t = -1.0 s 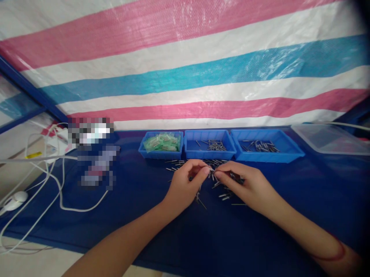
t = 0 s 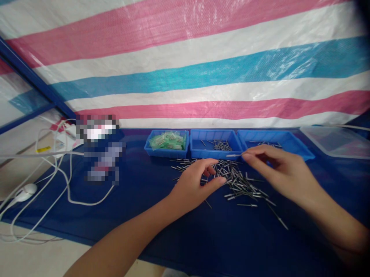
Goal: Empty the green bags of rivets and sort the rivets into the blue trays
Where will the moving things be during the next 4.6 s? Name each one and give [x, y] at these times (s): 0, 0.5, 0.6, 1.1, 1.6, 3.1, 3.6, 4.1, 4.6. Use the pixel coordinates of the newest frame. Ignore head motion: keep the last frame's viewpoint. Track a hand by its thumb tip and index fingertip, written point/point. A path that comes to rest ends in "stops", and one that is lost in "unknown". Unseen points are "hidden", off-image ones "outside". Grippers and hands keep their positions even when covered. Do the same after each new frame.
left hand: [225, 181]/[219, 164] [221, 200]/[218, 187] [219, 196]/[217, 188] [209, 198]/[202, 183] [205, 184]/[203, 185] [219, 179]/[221, 177] [221, 178]/[220, 178] [216, 171]/[216, 170] [222, 192]/[220, 180]
right hand: [246, 159]/[244, 158] [279, 143]/[283, 144] [278, 143]/[281, 143] [231, 191]/[229, 185] [226, 193]/[222, 194] [227, 171]/[226, 173] [227, 176]/[225, 173] [223, 177]/[219, 179] [273, 143]/[277, 144]

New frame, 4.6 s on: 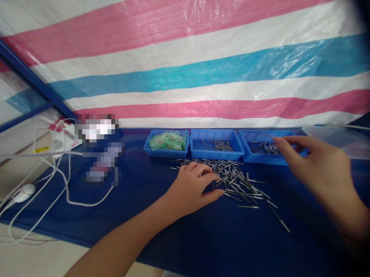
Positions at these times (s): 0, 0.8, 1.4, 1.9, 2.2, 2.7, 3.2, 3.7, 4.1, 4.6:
silver rivet: hidden hidden [222, 175] [223, 177] [222, 179] [217, 177] [220, 174] [256, 143] hidden hidden
left hand: [223, 193]/[220, 182] [217, 190]/[215, 190] [217, 178]/[217, 179] [229, 186]/[226, 186] [228, 186]/[224, 186] [221, 181]/[218, 180] [223, 181]/[220, 173] [219, 197]/[212, 185] [213, 180]/[210, 179] [222, 178]/[221, 178]
right hand: [275, 143]/[279, 144] [263, 153]/[260, 152] [228, 176]/[227, 178] [225, 179]/[228, 183] [226, 180]/[228, 182] [226, 181]/[224, 180] [229, 177]/[225, 175] [264, 148]/[264, 145] [227, 176]/[223, 175] [221, 183]/[216, 185]

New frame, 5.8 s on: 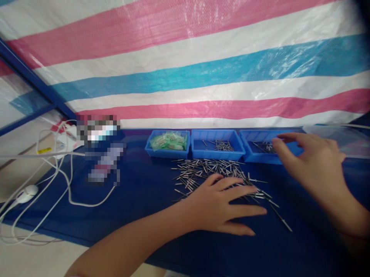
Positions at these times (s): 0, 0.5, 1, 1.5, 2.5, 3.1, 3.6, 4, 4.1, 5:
silver rivet: hidden hidden hidden [224, 161] [231, 168] [231, 168] [248, 143] hidden hidden hidden
left hand: [256, 235]/[264, 212] [287, 232]/[293, 224] [244, 193]/[238, 193] [223, 164]/[223, 162] [235, 175]/[234, 173] [235, 177]/[233, 174] [232, 173]/[230, 165] [233, 181]/[233, 180] [233, 182]/[233, 183] [232, 186]/[231, 186]

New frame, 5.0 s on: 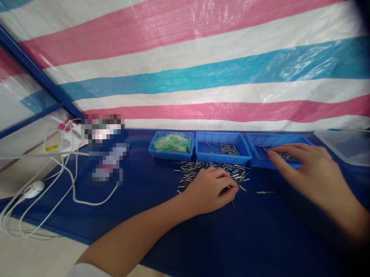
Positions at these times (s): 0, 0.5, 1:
left hand: [238, 192]/[237, 192] [236, 196]/[230, 191] [230, 195]/[230, 194]
right hand: [272, 155]/[272, 155] [260, 163]/[259, 162] [246, 173]/[244, 171]

